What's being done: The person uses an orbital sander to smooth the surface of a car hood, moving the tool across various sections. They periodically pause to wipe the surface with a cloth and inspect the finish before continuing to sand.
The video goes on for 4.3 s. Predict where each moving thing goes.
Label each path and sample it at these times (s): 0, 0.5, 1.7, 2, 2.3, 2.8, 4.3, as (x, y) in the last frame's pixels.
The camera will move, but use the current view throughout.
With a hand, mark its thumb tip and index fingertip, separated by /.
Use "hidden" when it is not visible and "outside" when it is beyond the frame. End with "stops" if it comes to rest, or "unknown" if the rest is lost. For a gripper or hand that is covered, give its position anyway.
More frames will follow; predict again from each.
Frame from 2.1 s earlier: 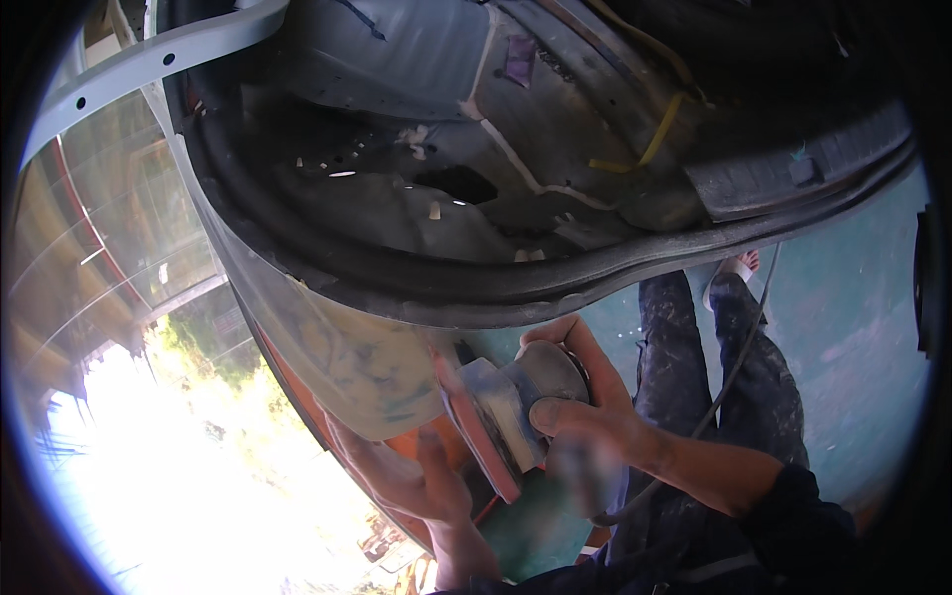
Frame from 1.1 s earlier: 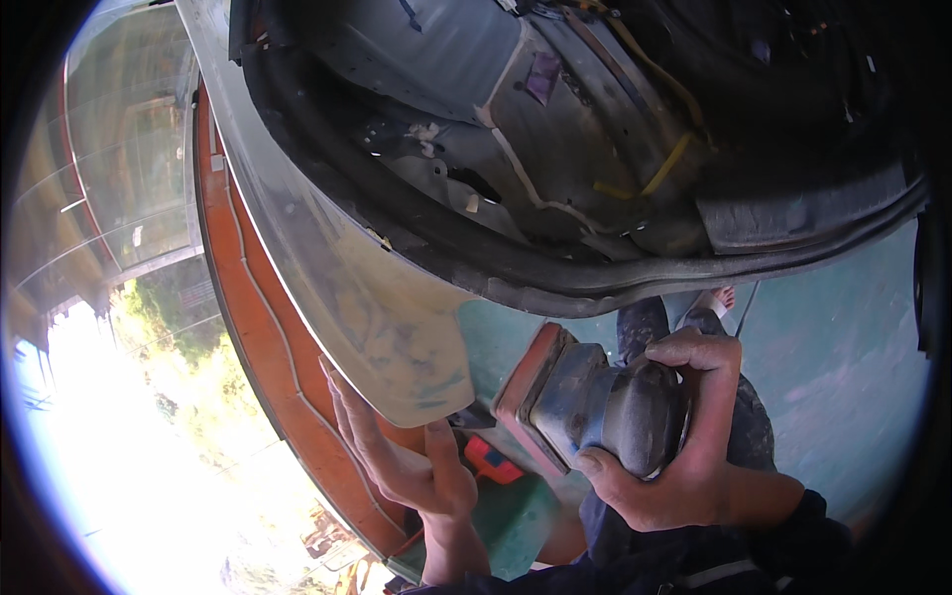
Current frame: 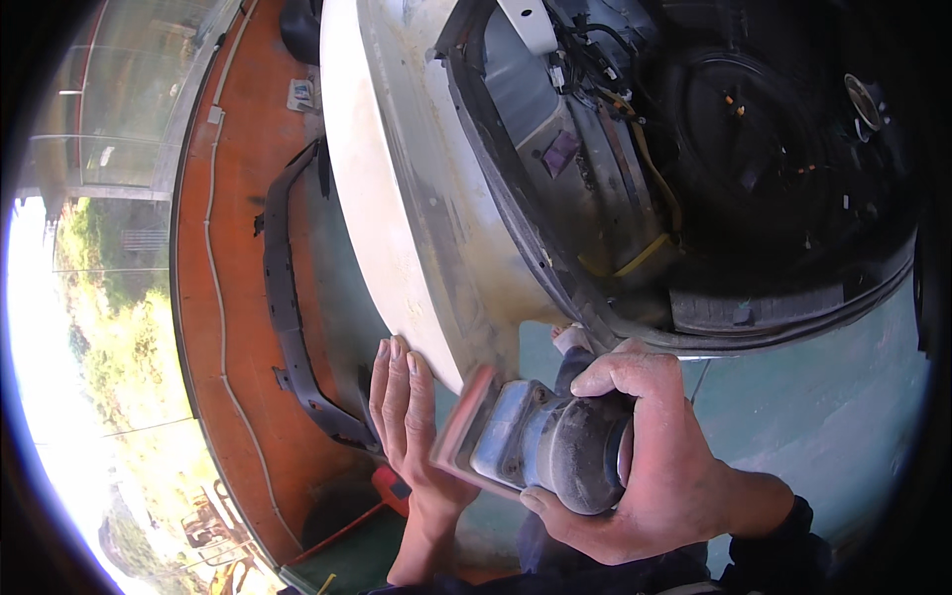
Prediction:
blue pneumatic orbital sander with hose: (535, 442) (580, 460) (591, 389) (619, 406) (606, 408) (623, 402) (624, 411)
left hand: (470, 401)/(417, 354) (442, 386)/(416, 327) (543, 427)/(535, 395) (537, 395)/(529, 367) (536, 403)/(527, 371) (531, 402)/(524, 369) (523, 405)/(520, 374)
right hand: (538, 502)/(587, 379) (591, 502)/(625, 398) (594, 448)/(630, 348) (615, 443)/(660, 361) (590, 475)/(666, 354) (595, 469)/(694, 357) (604, 450)/(666, 332)

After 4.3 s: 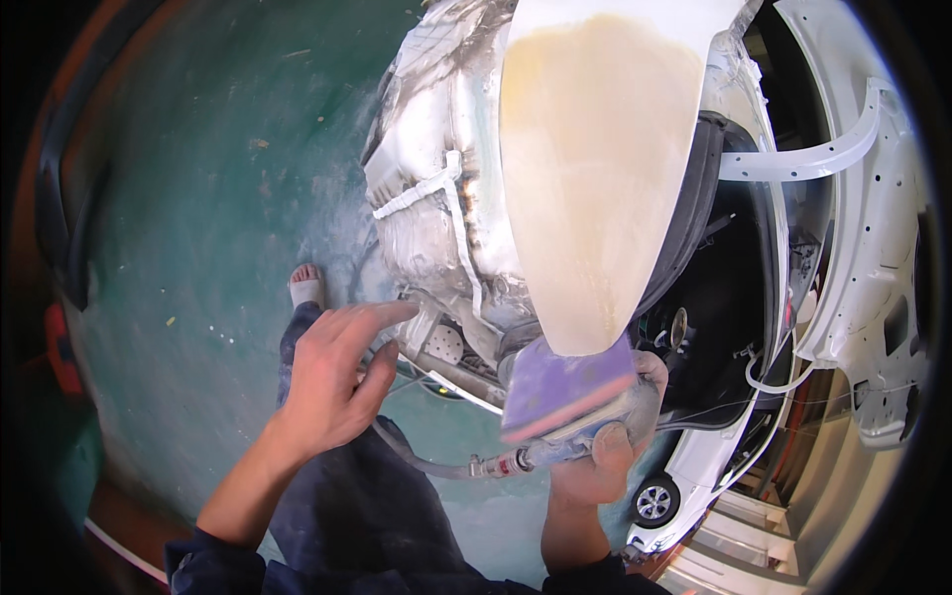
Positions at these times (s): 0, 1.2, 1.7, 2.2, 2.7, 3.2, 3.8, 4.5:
blue pneumatic orbital sander with hose: (583, 403) (511, 502) (385, 585) (353, 581) (350, 590) (354, 593) outside outside
gray primed car trunk lid: (866, 253) (866, 253) (830, 197) (682, 343) (653, 302) (641, 293) (648, 309) (648, 309)
right hand: (610, 427)/(625, 357) (510, 510)/(518, 509) (396, 591)/(386, 591) (356, 590)/(351, 592) (357, 594)/outside outside outside outside

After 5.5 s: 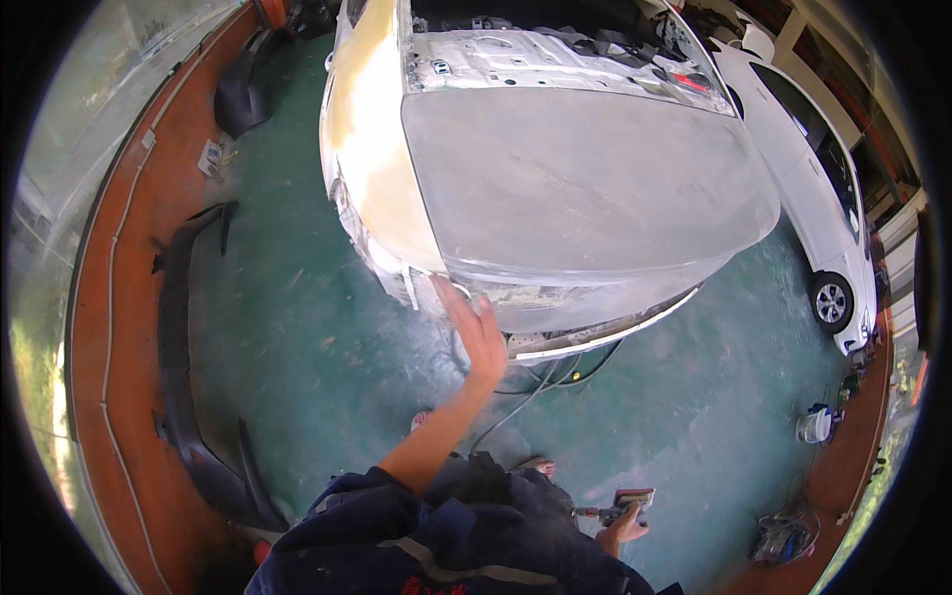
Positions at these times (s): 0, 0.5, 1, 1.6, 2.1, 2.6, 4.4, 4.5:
blue pneumatic orbital sander with hose: (632, 506) (690, 471) (676, 459) (541, 364) (522, 302) (590, 299) (603, 297) (599, 299)
left hand: (493, 302)/(454, 277) (588, 324)/(574, 285) (538, 271)/(540, 215) (624, 261)/(648, 220) (647, 272)/(663, 229) stops
right hand: (639, 501)/(639, 514) (690, 471)/(694, 480) (688, 458)/(680, 459) (545, 370)/(551, 369) (508, 300)/(529, 315) (577, 297)/(588, 314) (594, 298)/(603, 310) (589, 300)/(599, 312)

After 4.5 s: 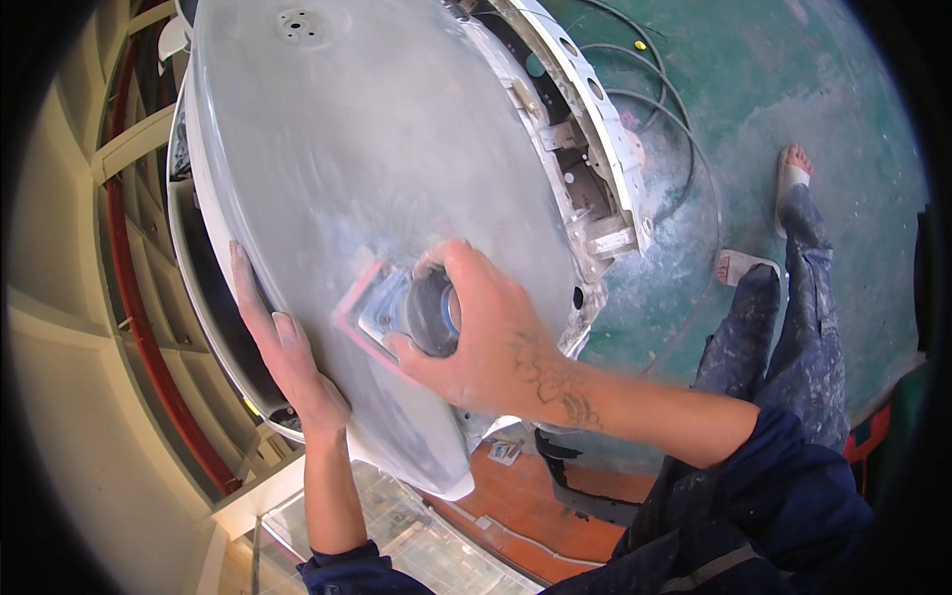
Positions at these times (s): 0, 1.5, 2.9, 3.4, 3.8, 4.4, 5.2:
blue pneumatic orbital sander with hose: (402, 312) (567, 419) (438, 337) (476, 394) (432, 324) (499, 440) (498, 452)
gray primed car trunk lid: (379, 216) (379, 216) (372, 224) (368, 219) (372, 217) (377, 220) (408, 243)
left hand: (281, 316)/(239, 253) (452, 441)/(455, 398) (389, 478)/(366, 428) (407, 450)/(408, 471) (413, 445)/(408, 474) (391, 472)/(376, 424) (396, 441)/(369, 390)
right hand: (407, 342)/(434, 276) (566, 435)/(584, 388) (432, 357)/(468, 306) (469, 414)/(495, 364) (430, 342)/(460, 292) (496, 454)/(507, 412) (495, 472)/(511, 428)

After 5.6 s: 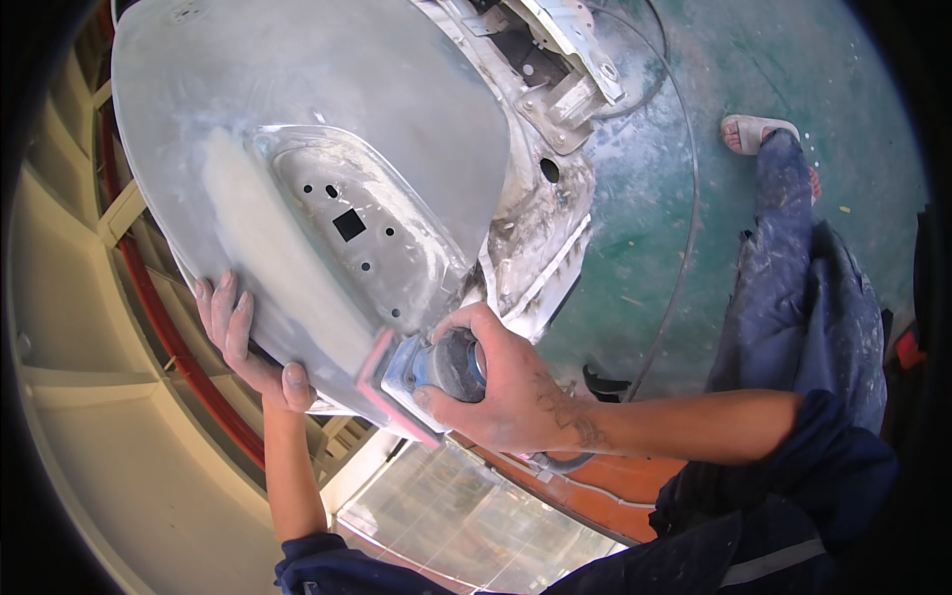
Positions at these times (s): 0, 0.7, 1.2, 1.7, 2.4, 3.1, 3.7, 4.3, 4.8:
blue pneumatic orbital sander with hose: (425, 376) (420, 375) (434, 385) (413, 362) (382, 368) (388, 353) (376, 349) (421, 389) (387, 365)
gray primed car trunk lid: (309, 149) (310, 155) (308, 156) (308, 163) (335, 171) (324, 162) stops
left hand: (292, 365)/(243, 297) (292, 370)/(246, 305) (292, 369)/(248, 304) (290, 382)/(248, 320) (283, 352)/(233, 282) (283, 342)/(233, 274) (285, 348)/(238, 280) stops
right hand: (427, 396)/(448, 336) (419, 398)/(442, 339) (432, 407)/(454, 347) (414, 389)/(438, 328) (391, 398)/(396, 313) (391, 371)/(401, 291) (398, 391)/(397, 309) (429, 420)/(430, 346) (407, 407)/(402, 332)

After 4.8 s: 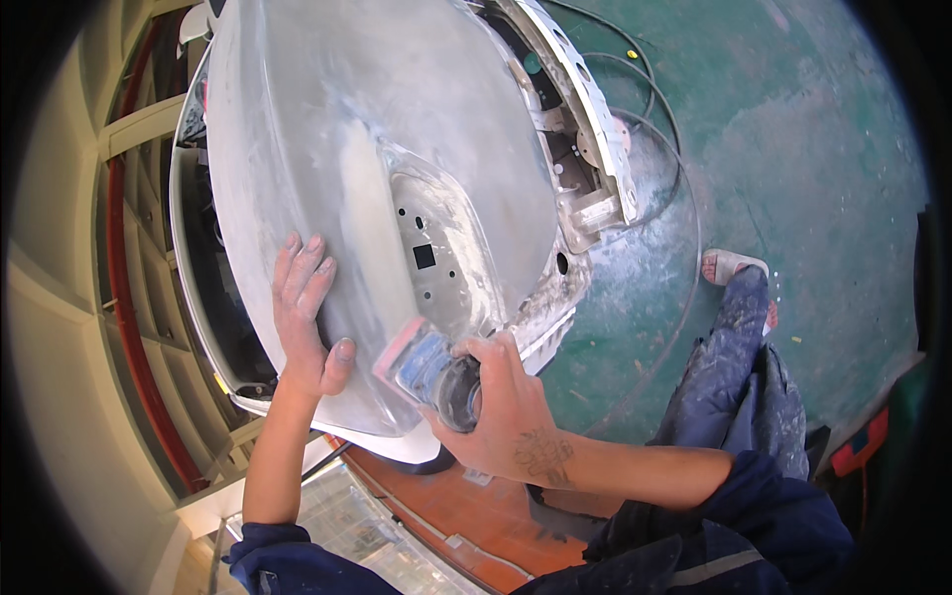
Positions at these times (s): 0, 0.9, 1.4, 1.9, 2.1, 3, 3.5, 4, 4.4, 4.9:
blue pneumatic orbital sander with hose: (434, 375) (438, 387) (439, 362) (419, 348) (410, 263) (412, 325) (404, 305) (389, 241) (399, 255) (408, 251)
left hand: (348, 340)/(327, 263) (349, 341)/(328, 265) (340, 344)/(309, 256) (325, 322)/(285, 238) (323, 322)/(285, 237) unknown
right hand: (435, 416)/(462, 351) (441, 424)/(460, 358) (434, 392)/(465, 332) (406, 373)/(444, 307) (398, 308)/(444, 240) (407, 368)/(444, 300) (400, 345)/(437, 278) (384, 282)/(429, 219) (391, 282)/(434, 226) (398, 277)/(439, 224)

